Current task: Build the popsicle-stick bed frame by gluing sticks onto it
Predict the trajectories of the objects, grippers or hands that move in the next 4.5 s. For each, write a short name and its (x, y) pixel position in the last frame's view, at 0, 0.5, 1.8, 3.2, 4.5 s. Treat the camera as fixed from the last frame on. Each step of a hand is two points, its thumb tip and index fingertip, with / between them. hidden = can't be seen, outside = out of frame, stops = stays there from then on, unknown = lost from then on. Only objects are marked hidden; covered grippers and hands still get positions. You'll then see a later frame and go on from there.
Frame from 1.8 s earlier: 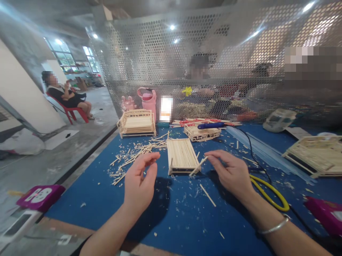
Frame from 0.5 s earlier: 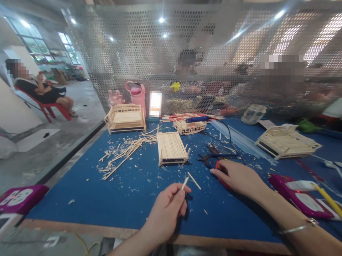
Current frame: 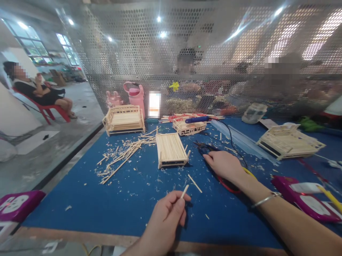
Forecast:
short wooden stick: (183, 194) (198, 190) (193, 189) (185, 187) (186, 186)
blue-handled cutting pliers: (206, 148) hidden (220, 205) (212, 144) (198, 149)
scissors with red and yellow handles: (231, 178) (231, 178) (231, 178) (231, 178) (224, 211)
left hand: (188, 194)/(191, 202) (212, 208)/(203, 195) (195, 192)/(204, 186) (185, 189)/(191, 188) (192, 187)/(196, 186)

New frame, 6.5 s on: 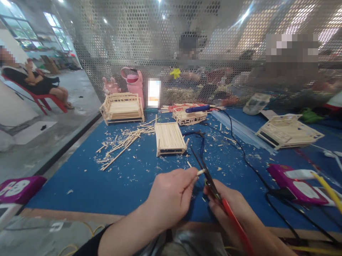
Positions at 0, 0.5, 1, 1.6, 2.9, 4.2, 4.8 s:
short wooden stick: (198, 174) (193, 175) (181, 172) (178, 155) (172, 139) (171, 140) (174, 141)
scissors with red and yellow handles: (218, 196) (226, 182) (234, 170) (241, 160) stops
left hand: (194, 177)/(199, 179) (192, 176)/(199, 182) (186, 166)/(182, 169) (175, 158)/(170, 157) (159, 139)/(162, 138) (155, 137)/(160, 136) (157, 139)/(159, 140)
right hand: (211, 202)/(206, 200) (212, 187)/(214, 190) unknown

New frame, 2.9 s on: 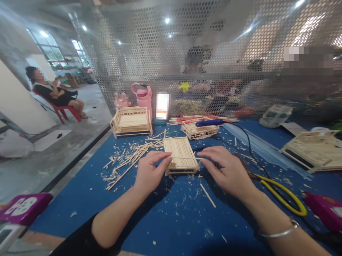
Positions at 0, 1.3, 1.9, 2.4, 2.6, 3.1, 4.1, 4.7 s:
left hand: (171, 157)/(174, 156) (166, 156)/(171, 154) (169, 158)/(170, 158) (168, 158)/(170, 159) (168, 157)/(170, 159) (171, 157)/(172, 160) (169, 156)/(169, 159) (163, 159)/(169, 156)
right hand: (203, 159)/(197, 158) (204, 159)/(197, 161) (210, 156)/(202, 155) (204, 158)/(199, 160) (204, 159)/(199, 161) (204, 159)/(199, 162) (205, 158)/(200, 160) (211, 163)/(206, 168)

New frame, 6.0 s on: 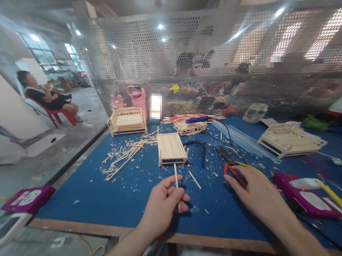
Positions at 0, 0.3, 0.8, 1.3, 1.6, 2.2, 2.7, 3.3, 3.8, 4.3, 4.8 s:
short wooden stick: (177, 185) (178, 187) (176, 188) (178, 190) (180, 192) (180, 179) (194, 195) (183, 181) (188, 183) (187, 186) (189, 189)
blue-handled cutting pliers: (200, 146) (200, 146) (200, 146) (200, 146) (198, 145) (207, 158) (225, 183) (211, 192) (209, 191) (206, 188) (208, 191)
scissors with red and yellow handles: (234, 169) (231, 166) (231, 173) (227, 166) (231, 169) stops
left hand: (189, 185)/(184, 181) (189, 183)/(184, 185) (186, 185)/(183, 185) (186, 188)/(186, 189) (186, 189)/(187, 191) (191, 194)/(188, 190) (200, 198)/(201, 214) (189, 181)/(187, 187) (191, 189)/(194, 182) (188, 190)/(197, 188) (190, 193)/(199, 194)
right hand: (224, 177)/(224, 173) (227, 168)/(229, 165) (211, 155)/(221, 162) (214, 155)/(222, 164) (200, 152)/(207, 160) unknown

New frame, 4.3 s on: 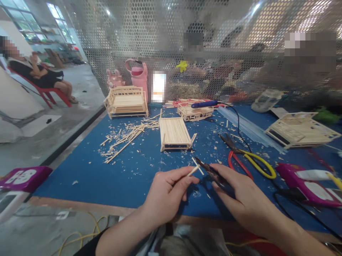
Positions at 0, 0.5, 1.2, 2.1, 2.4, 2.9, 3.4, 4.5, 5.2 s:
short wooden stick: (191, 172) (193, 175) (194, 176) (186, 167) (182, 162) (183, 164) (193, 172) (187, 170) (190, 177)
blue-handled cutting pliers: (215, 176) (216, 178) (217, 177) (218, 163) (203, 147) stops
scissors with red and yellow handles: (243, 156) (243, 156) (243, 156) (243, 156) (243, 156) (241, 160) (220, 177) (216, 177) (211, 178)
left hand: (192, 176)/(201, 174) (194, 179)/(203, 180) (194, 179)/(203, 178) (188, 170)/(191, 166) (181, 166)/(185, 162) (192, 167)/(186, 165) (201, 176)/(198, 173) (195, 176)/(193, 166) (200, 185)/(200, 175)
right hand: (213, 181)/(202, 173) (221, 186)/(206, 176) (219, 180)/(210, 179) (215, 172)/(212, 155) (227, 134)/(226, 131) (241, 161)/(242, 152) (208, 184)/(210, 169) (202, 189)/(203, 170) (193, 187)/(202, 167)

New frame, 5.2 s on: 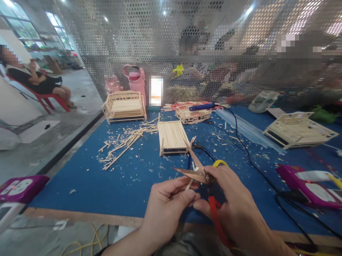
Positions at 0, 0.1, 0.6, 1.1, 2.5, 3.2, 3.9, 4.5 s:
short wooden stick: (190, 183) (190, 183) (191, 187) (189, 182) (187, 141) (177, 139) stops
scissors with red and yellow handles: (211, 185) (208, 185) (204, 190) (203, 189) (231, 141) stops
left hand: (201, 191)/(200, 181) (201, 191)/(202, 181) (200, 194)/(198, 181) (194, 189)/(193, 178) (180, 144)/(184, 140) (156, 142)/(160, 132) (162, 139)/(164, 137) (161, 140)/(165, 139)
right hand: (193, 193)/(201, 172) (191, 193)/(199, 172) (193, 205)/(188, 178) (188, 209)/(190, 175) (197, 138)/(192, 143) (196, 137)/(192, 138) (194, 137)/(189, 138) (194, 138)/(188, 139)

